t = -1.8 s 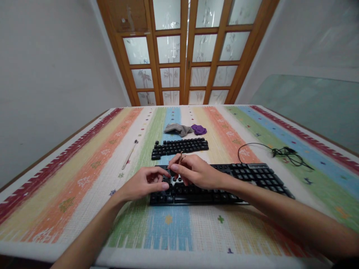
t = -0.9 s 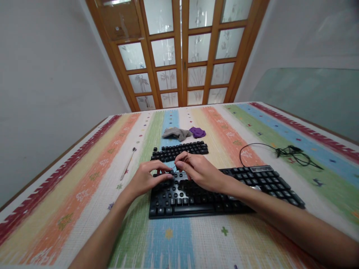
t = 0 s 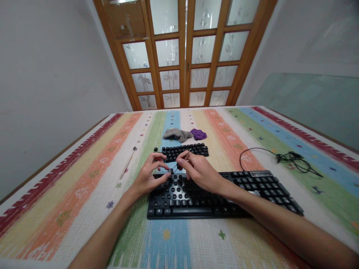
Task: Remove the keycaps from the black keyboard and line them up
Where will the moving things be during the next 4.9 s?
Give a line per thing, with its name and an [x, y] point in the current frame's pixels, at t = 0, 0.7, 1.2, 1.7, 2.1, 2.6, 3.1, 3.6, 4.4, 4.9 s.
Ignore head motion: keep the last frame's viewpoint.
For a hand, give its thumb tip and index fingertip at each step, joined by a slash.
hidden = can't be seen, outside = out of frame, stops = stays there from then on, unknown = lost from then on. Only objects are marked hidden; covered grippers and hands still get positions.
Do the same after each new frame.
wire keycap puller: [181, 164] [185, 159] [185, 160] [185, 161] [186, 164] [184, 169] [182, 176] [185, 181] [171, 182] [175, 169]
black keycap: [171, 171] [164, 165] [161, 164] stops
left hand: [169, 173]/[169, 170] [162, 167]/[163, 165] [160, 165]/[161, 165] [160, 166]/[162, 163] [160, 165]/[162, 164] [160, 166]/[161, 165] [159, 165]/[161, 162] [168, 176]/[162, 181] [168, 179]/[164, 181] [164, 182]/[169, 180]
right hand: [177, 160]/[178, 167] [181, 156]/[181, 163] [180, 159]/[180, 166] [180, 160]/[181, 167] [177, 166]/[181, 176] [176, 174]/[176, 179] [172, 187]/[174, 190] [174, 193]/[176, 196] [162, 191]/[173, 196] [168, 171]/[175, 182]

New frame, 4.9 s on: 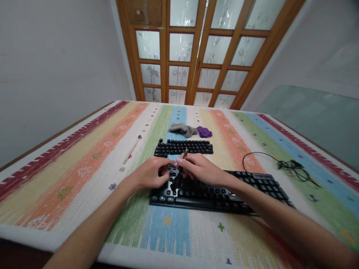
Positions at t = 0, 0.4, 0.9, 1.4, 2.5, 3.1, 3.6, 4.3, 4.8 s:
wire keycap puller: [183, 159] [194, 160] [199, 161] [201, 165] [199, 174] [193, 177] [185, 167] [198, 161] [199, 162]
black keycap: [176, 182] [177, 176] [170, 157] stops
left hand: [169, 172]/[174, 170] [181, 182]/[178, 177] [171, 160]/[170, 158] [168, 158]/[168, 157] [168, 157]/[167, 156] [180, 172]/[180, 170] [178, 173]/[177, 175] [184, 180]/[182, 175] [182, 181]/[180, 178]
right hand: [176, 160]/[181, 172] [187, 162]/[191, 176] [190, 165]/[194, 176] [192, 171]/[198, 182] [191, 181]/[190, 188] [184, 184]/[184, 191] [177, 172]/[182, 182] [192, 162]/[189, 170] [193, 163]/[194, 174]

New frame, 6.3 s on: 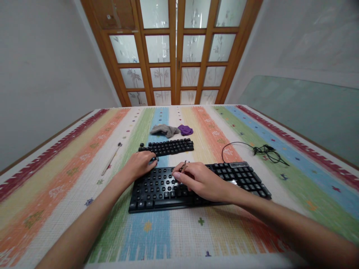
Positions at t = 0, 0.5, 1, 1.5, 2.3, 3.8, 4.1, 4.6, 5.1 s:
wire keycap puller: [183, 167] [183, 168] [181, 168] [180, 169] [183, 178] [179, 185] [184, 186] [181, 180] [183, 198]
left hand: [156, 161]/[154, 160] [156, 161]/[159, 158] [156, 161]/[159, 157] [155, 161]/[158, 159] [142, 163]/[129, 166] [152, 172]/[137, 181] [151, 168]/[134, 176] [151, 168]/[135, 178] [151, 168]/[135, 179]
right hand: [174, 175]/[178, 185] [174, 176]/[177, 185] [172, 177]/[175, 184] [171, 177]/[174, 186] [173, 184]/[172, 188] [172, 187]/[173, 196] [177, 189]/[175, 196] [176, 181]/[177, 192] [173, 200]/[168, 201]

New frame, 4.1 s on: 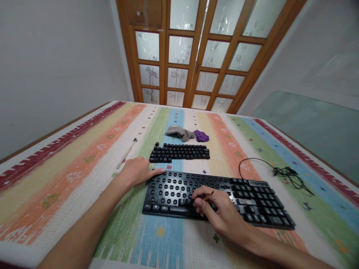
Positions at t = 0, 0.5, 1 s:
wire keycap puller: [203, 197] [200, 190] [202, 210]
right hand: [196, 199]/[193, 206] [196, 190]/[194, 201] [192, 210]/[185, 209]

